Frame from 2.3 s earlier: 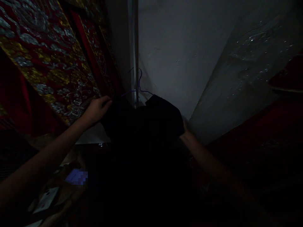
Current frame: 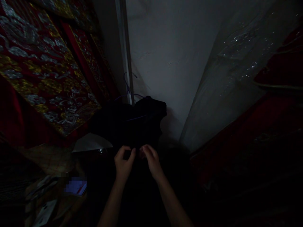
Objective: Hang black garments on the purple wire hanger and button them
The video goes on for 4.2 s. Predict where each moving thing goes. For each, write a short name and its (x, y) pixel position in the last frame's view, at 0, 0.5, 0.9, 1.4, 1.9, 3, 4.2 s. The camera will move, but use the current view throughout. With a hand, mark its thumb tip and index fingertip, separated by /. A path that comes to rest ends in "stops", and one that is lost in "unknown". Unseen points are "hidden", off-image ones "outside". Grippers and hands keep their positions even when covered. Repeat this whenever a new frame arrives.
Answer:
black short-sleeved garment: (135, 151) (134, 156) (134, 156) (134, 157) (135, 156) (128, 166) (129, 169)
left hand: (133, 149)/(130, 152) (132, 157)/(130, 150) (135, 159)/(135, 150) (133, 158)/(132, 152) (133, 151)/(133, 146) (96, 146)/(97, 149) (113, 153)/(114, 157)
right hand: (146, 145)/(144, 150) (135, 154)/(135, 162) (135, 156)/(137, 158) (135, 152)/(134, 159) (137, 106)/(136, 110) (137, 146)/(135, 149) (141, 111)/(141, 113)

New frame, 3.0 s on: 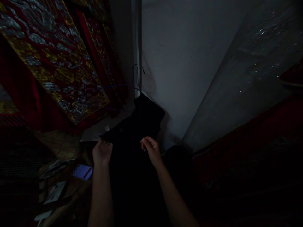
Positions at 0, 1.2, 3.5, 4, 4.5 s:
black short-sleeved garment: (133, 158) (134, 161) (127, 149) (119, 151) (130, 145)
purple wire hanger: (133, 91) (133, 91) (114, 103) (133, 99) (137, 90)
left hand: (103, 136)/(105, 139) (120, 144)/(120, 148) (123, 92)/(126, 98) unknown
right hand: (142, 140)/(141, 143) (148, 106)/(148, 108) (143, 125)/(136, 119) (150, 123)/(155, 100) (151, 118)/(159, 93)

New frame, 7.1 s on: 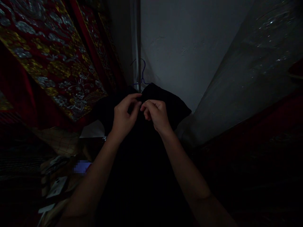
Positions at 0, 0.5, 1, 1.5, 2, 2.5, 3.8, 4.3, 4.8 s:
black short-sleeved garment: (141, 148) (135, 144) (135, 154) (143, 174) (148, 169) (132, 158) (149, 149) (148, 142) (143, 142)
left hand: (139, 106)/(141, 102) (100, 87)/(103, 91) unknown
right hand: (146, 104)/(143, 111) (141, 122)/(139, 127) (149, 136)/(147, 142) (146, 137)/(141, 140) (151, 123)/(144, 123) (150, 108)/(155, 114) (181, 104)/(178, 105) unknown

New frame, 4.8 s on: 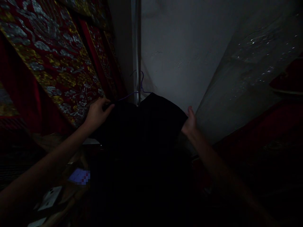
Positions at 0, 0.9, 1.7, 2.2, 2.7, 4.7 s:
black short-sleeved garment: (142, 148) (127, 160) (134, 146) (142, 152) (141, 152) (128, 155)
purple wire hanger: (141, 95) (124, 118) (135, 91) (135, 98) stops
left hand: (113, 105)/(112, 103) (129, 126)/(132, 127) (130, 131)/(135, 121) (143, 154)/(144, 153) (143, 158)/(132, 143) unknown

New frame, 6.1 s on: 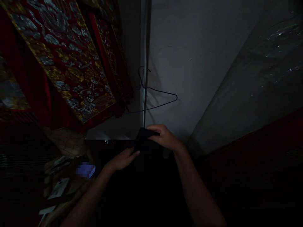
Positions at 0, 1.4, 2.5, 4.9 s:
black short-sleeved garment: (144, 173) (145, 148) (143, 148) (136, 156)
purple wire hanger: (144, 94) (143, 92) (140, 90) (153, 104)
left hand: (137, 151)/(138, 149) (113, 101)/(119, 98) (111, 94)/(113, 93) unknown
right hand: (147, 136)/(144, 134) (171, 102)/(169, 99) (172, 106)/(174, 110) (166, 126)/(172, 104)

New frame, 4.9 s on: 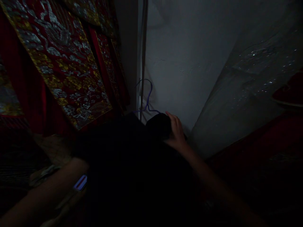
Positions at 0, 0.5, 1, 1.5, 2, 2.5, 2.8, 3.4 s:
black short-sleeved garment: (130, 164) (140, 149) (141, 153) (139, 156) (145, 158) (144, 158) (142, 157) (141, 159)
purple wire hanger: (148, 112) (143, 93) (144, 100) stops
right hand: (160, 133)/(166, 112) (160, 116)/(163, 96) (154, 145)/(152, 145) (150, 154)/(150, 162) (146, 159)/(143, 166) (151, 113)/(148, 119) (146, 116)/(142, 122) (145, 117)/(143, 123)

